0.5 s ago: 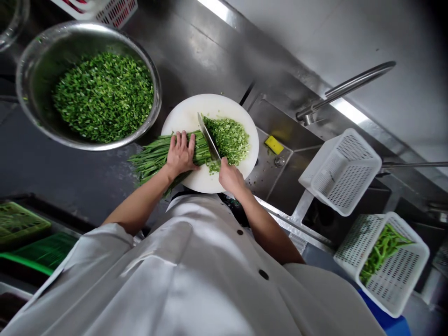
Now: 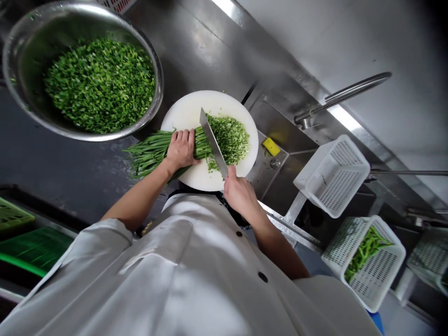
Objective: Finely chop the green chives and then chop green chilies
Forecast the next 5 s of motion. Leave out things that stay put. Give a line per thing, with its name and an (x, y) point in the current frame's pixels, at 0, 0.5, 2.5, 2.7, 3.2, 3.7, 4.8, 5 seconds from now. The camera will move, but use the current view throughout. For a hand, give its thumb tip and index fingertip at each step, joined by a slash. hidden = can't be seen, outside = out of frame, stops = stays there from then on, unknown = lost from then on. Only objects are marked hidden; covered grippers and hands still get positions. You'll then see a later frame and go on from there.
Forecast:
steel cleaver with black handle: (214, 145) (211, 141) (222, 117) (240, 122) (241, 142) (228, 150) (226, 157) (212, 165)
bunch of long green chives: (169, 150) (169, 151) (166, 151) (167, 153) (169, 154) (169, 153) (166, 149) (156, 158)
left hand: (199, 161)/(193, 129) (200, 160)/(194, 131) (200, 162)/(191, 132) (206, 164)/(204, 159) (195, 167)/(197, 168) (195, 165)/(185, 161) (194, 157)/(189, 129) (184, 167)/(181, 144)
right hand: (228, 182)/(228, 173) (225, 172)/(223, 165) (226, 155)/(228, 148) (241, 160)/(245, 153) (241, 171)/(244, 168) (236, 180)/(236, 175) (235, 188)/(235, 182) (226, 192)/(225, 186)

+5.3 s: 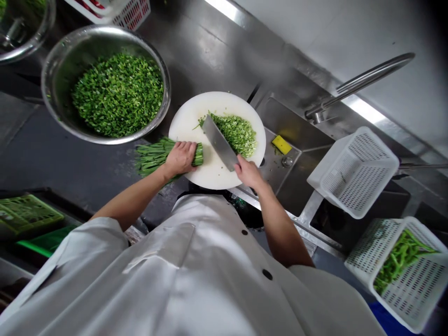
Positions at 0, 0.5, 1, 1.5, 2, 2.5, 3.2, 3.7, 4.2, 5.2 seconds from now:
steel cleaver with black handle: (220, 144) (218, 138) (219, 141) (220, 151) (211, 130) (212, 143) (208, 136) (212, 148) (202, 133) (218, 139)
bunch of long green chives: (169, 156) (185, 154) (183, 153) (180, 155) (178, 156) (177, 156) (178, 156) (177, 158) (177, 160) (181, 155)
left hand: (197, 167)/(197, 146) (212, 165)/(204, 130) (209, 162)/(202, 134) (208, 161)/(201, 139) (208, 162)/(197, 133) (206, 164)/(198, 138) (206, 163)/(197, 139) (201, 166)/(190, 138) stops
right hand: (234, 167)/(233, 161) (234, 168)/(232, 162) (231, 173)/(230, 166) (236, 183)/(235, 177) (224, 160)/(225, 155) (224, 170)/(223, 164) (222, 167)/(222, 163) (229, 178)/(231, 172) (215, 162)/(216, 158) (231, 171)/(233, 165)

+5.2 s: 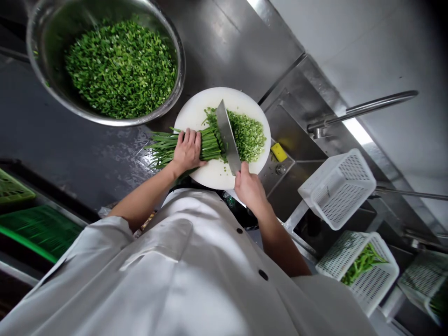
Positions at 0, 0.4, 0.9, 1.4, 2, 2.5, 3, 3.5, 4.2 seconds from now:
steel cleaver with black handle: (228, 138) (220, 143) (219, 145) (216, 130) (216, 125) (219, 147) (215, 132) (206, 128) (205, 129)
right hand: (237, 173)/(238, 167) (230, 170)/(229, 165) (233, 176)/(234, 169) (227, 164)/(229, 158) (227, 154)/(229, 148) (233, 176)/(233, 171) (228, 165)/(230, 160) (220, 158)/(222, 153) (220, 155)/(221, 150)

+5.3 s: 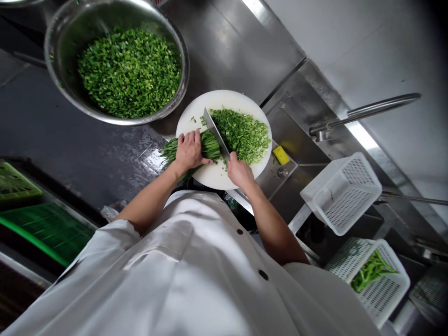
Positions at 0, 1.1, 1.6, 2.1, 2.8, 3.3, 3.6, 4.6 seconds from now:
steel cleaver with black handle: (216, 134) (220, 136) (214, 134) (209, 131) (212, 140) (210, 135) (204, 137) (211, 142)
left hand: (212, 159)/(200, 131) (208, 159)/(201, 136) (208, 158)/(200, 136) (209, 158)/(198, 135) (206, 158)/(196, 137) (206, 161)/(193, 137) (205, 161)/(194, 140) (205, 160)/(196, 139)
right hand: (230, 163)/(230, 159) (235, 169)/(236, 164) (228, 164)/(230, 159) (223, 160)/(225, 156) (228, 168)/(228, 164) (225, 167)/(226, 162) (220, 166)/(220, 163) (226, 176)/(227, 169)

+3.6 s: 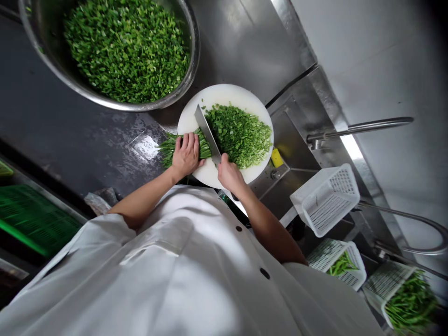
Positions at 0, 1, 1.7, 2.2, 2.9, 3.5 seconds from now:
steel cleaver with black handle: (207, 134) (213, 140) (207, 133) (204, 134) (206, 144) (230, 128)
left hand: (205, 159)/(196, 135) (205, 158)/(198, 135) (203, 159)/(196, 137) (203, 159)/(194, 137) (198, 161)/(191, 140) (193, 152)/(188, 138)
right hand: (221, 166)/(221, 162) (226, 176)/(227, 169) (219, 172)/(222, 167) (216, 171)/(219, 167) (222, 180)/(224, 173) (234, 176)/(236, 172)

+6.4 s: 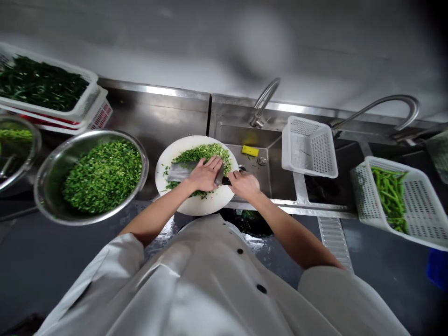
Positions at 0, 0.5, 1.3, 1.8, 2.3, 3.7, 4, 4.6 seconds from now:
steel cleaver with black handle: (188, 174) (239, 156) (240, 173) (221, 194) (224, 194) (134, 177) (204, 156) (207, 157)
pile of chopped chives: (199, 162) (199, 162) (199, 162) (200, 164) (201, 165) (153, 168) (153, 168) (195, 166)
left hand: (217, 184)/(221, 160) (174, 176)/(167, 169) (230, 191)/(212, 176) (218, 185)/(211, 178) (223, 186)/(213, 179) (94, 164)/(91, 159) (127, 172)/(127, 165) (179, 157)/(182, 156)
right hand: (232, 182)/(231, 178) (257, 180)/(255, 172) (251, 194)/(255, 198) (224, 207)/(227, 207) (227, 208)/(231, 209) (154, 193)/(161, 190) (218, 187)/(222, 186) (231, 174)/(227, 171)

